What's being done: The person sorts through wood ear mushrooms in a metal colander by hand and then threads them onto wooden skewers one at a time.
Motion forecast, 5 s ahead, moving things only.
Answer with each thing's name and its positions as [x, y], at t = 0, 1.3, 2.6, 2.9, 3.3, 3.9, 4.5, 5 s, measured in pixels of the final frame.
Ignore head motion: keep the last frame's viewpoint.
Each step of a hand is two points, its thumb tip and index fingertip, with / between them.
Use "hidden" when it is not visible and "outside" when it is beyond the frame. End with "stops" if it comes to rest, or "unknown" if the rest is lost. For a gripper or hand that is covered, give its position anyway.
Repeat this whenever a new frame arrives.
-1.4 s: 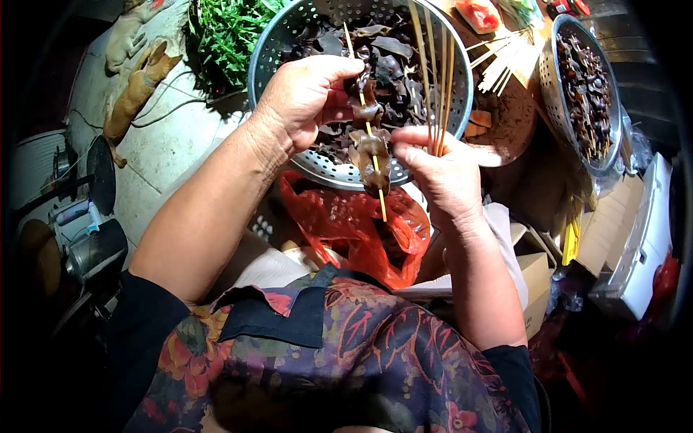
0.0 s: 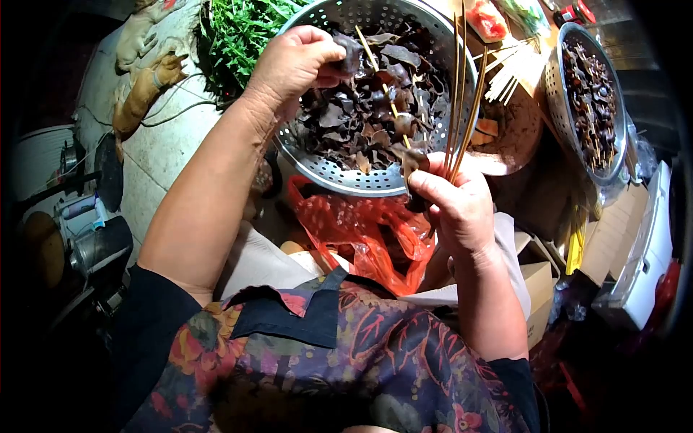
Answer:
wooden skewer loaded with mushrooms: [394, 113] [386, 120] [384, 119] [388, 115] [382, 116] stops
bunch of bare wooden skewers: [460, 114] [458, 117] [456, 115] [457, 113] [454, 115] [452, 119] [457, 121] [444, 119]
dark wood ear mushroom piece: [345, 56] [357, 47] [364, 58] [379, 67] [371, 69] [341, 49] [359, 61] [360, 64]
left hand: [342, 51]/[338, 50] [349, 49]/[351, 39] [354, 55]/[346, 34] [368, 72]/[364, 56] [349, 57]/[360, 50] [333, 38]/[323, 15] [339, 33]/[345, 27] [347, 40]/[353, 46]
right hand: [417, 176]/[412, 170] [409, 181]/[408, 175] [403, 185]/[402, 176] [405, 179]/[404, 170] [401, 179]/[398, 169] [400, 184]/[396, 177] [410, 187]/[409, 175] [401, 186]/[399, 177]

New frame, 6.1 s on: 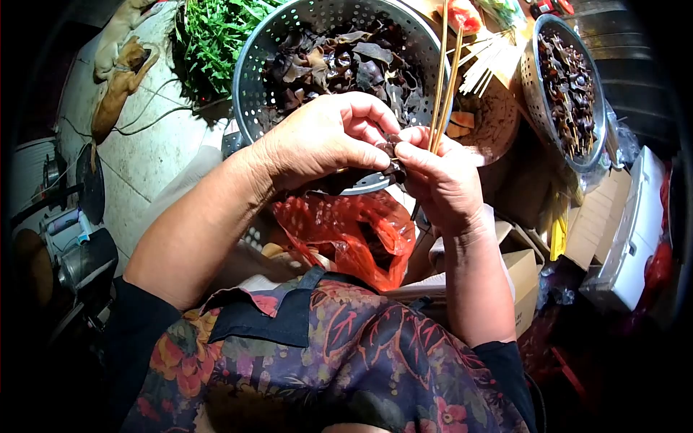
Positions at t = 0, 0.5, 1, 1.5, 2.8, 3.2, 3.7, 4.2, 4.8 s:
wooden skewer loaded with mushrooms: [363, 173] [375, 147] [317, 110] [340, 91] [356, 86] [352, 89] [381, 94] [405, 145] hidden
bunch of bare wooden skewers: [442, 92] [458, 103] [373, 95] [387, 102] [420, 97] [418, 106] [442, 111] [432, 155] [405, 129]
dark wood ear mushroom piece: hidden hidden [296, 52] [321, 27] [335, 26] [331, 31] [365, 37] hidden hidden
left hand: [389, 161]/[394, 135] [380, 113]/[379, 85] [288, 35]/[274, 33] [330, 62]/[339, 57] [367, 103]/[369, 97] [356, 85]/[360, 96] [373, 86]/[372, 94] [311, 43]/[314, 44] [344, 119]/[336, 119]
right hand: [402, 145]/[398, 142] [410, 118]/[407, 107] [345, 153]/[343, 147] [356, 155]/[356, 153] [377, 149]/[370, 148] [378, 159]/[377, 153] [399, 161]/[397, 157] [418, 185]/[412, 190] [405, 170]/[393, 176]

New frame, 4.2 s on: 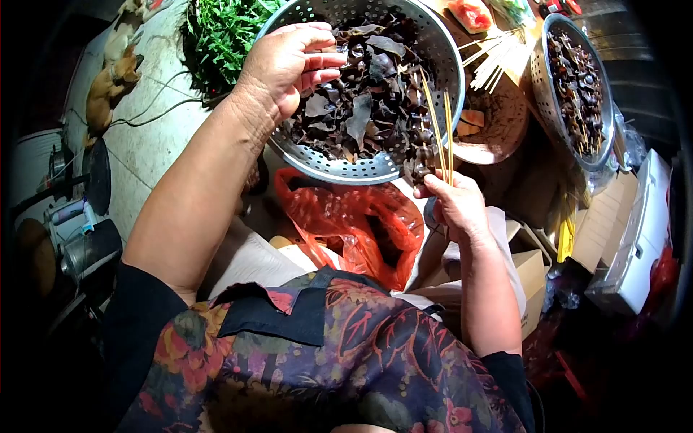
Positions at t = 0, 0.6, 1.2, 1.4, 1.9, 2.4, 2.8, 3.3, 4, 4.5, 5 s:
bunch of bare wooden skewers: [444, 146] [419, 117] [391, 109] [381, 102] [381, 104] [396, 105] [407, 101] [395, 100] [397, 104] [390, 105] [418, 99]
single wooden skewer: hidden [399, 104] [363, 108] [353, 106] [352, 111] [367, 111] [378, 110] [363, 106] [368, 111] [357, 94] [351, 72]
dark folded wood ear mushroom piece: hidden hidden [327, 55] [315, 37] [315, 39] [344, 48] [367, 66] [339, 50] [350, 68] [338, 62] [365, 90]
left hand: [327, 30]/[330, 32] [357, 109]/[349, 109] [319, 48]/[318, 39] [312, 48]/[306, 29] [312, 52]/[314, 30] [330, 45]/[335, 40] [346, 58]/[350, 52] [327, 42]/[325, 27] [341, 60]/[346, 45] [331, 49]/[334, 40] [364, 92]/[368, 79]
right hand: [430, 176]/[424, 181] [419, 158]/[406, 164] [385, 159]/[368, 154] [376, 158]/[359, 153] [374, 160]/[356, 156] [384, 164]/[369, 158] [388, 156]/[373, 151] [383, 156]/[368, 152] [386, 159]/[371, 155] [388, 147]/[372, 146] [397, 145]/[391, 120]

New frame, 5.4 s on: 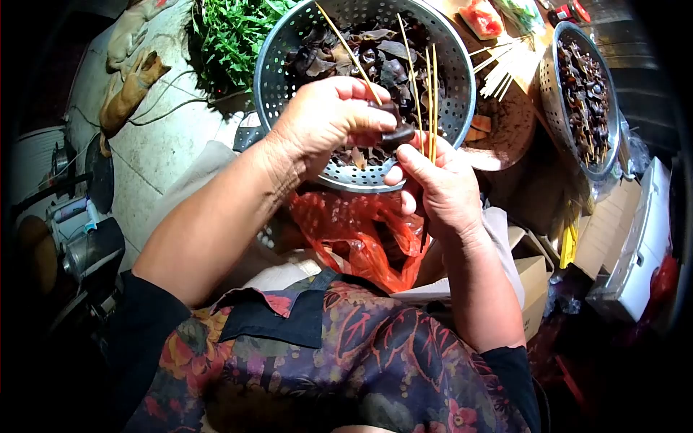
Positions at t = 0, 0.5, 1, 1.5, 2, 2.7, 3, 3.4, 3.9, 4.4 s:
bunch of bare wooden skewers: [429, 114] [447, 94] [471, 96] [468, 105] [439, 101] [448, 99] [446, 104] [449, 106] [455, 107] [454, 108]
single wooden skewer: [366, 80] [378, 93] [418, 95] [416, 95] [375, 117] [384, 114] stops
dark folded wood ear mushroom piece: [393, 128] [393, 131] [425, 139] [426, 145] [398, 170] [407, 166] [403, 169] stops
brown wood ear mushroom piece: hidden hidden hidden [377, 121] [322, 29] [337, 34] [339, 38] [355, 52] [345, 51] [350, 50]
left hand: [390, 118]/[388, 101] [382, 91]/[386, 84] [357, 141]/[363, 130] [379, 112]/[371, 115] [320, 37]/[315, 19] [343, 47]/[334, 17] [328, 35]/[331, 32] [343, 46]/[355, 48] [330, 44]/[330, 28] [347, 48]/[340, 31]
right hand: [405, 150]/[400, 144] [427, 128]/[416, 140] [430, 136]/[429, 136] [431, 144]/[428, 147] [398, 169]/[403, 162] [408, 161]/[407, 161] [404, 170]/[407, 162] [402, 166]/[403, 157] [409, 169]/[408, 161] [406, 172]/[405, 165]

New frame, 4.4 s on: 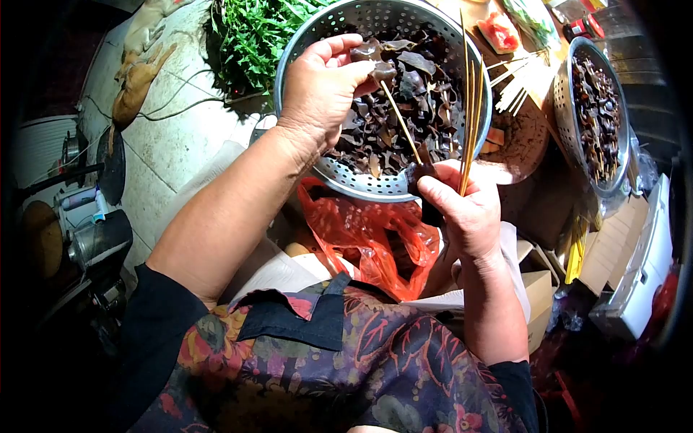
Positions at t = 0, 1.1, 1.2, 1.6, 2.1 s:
bunch of bare wooden skewers: [472, 124] [468, 125] [465, 126] [459, 133] [466, 129]
brown wood ear mushroom piece: [374, 61] [371, 75] [371, 76] [386, 84] [396, 85]
left hand: [371, 59]/[364, 41] [353, 55]/[346, 40] [352, 53]/[345, 38] [370, 65]/[375, 45] [393, 81]/[402, 79]

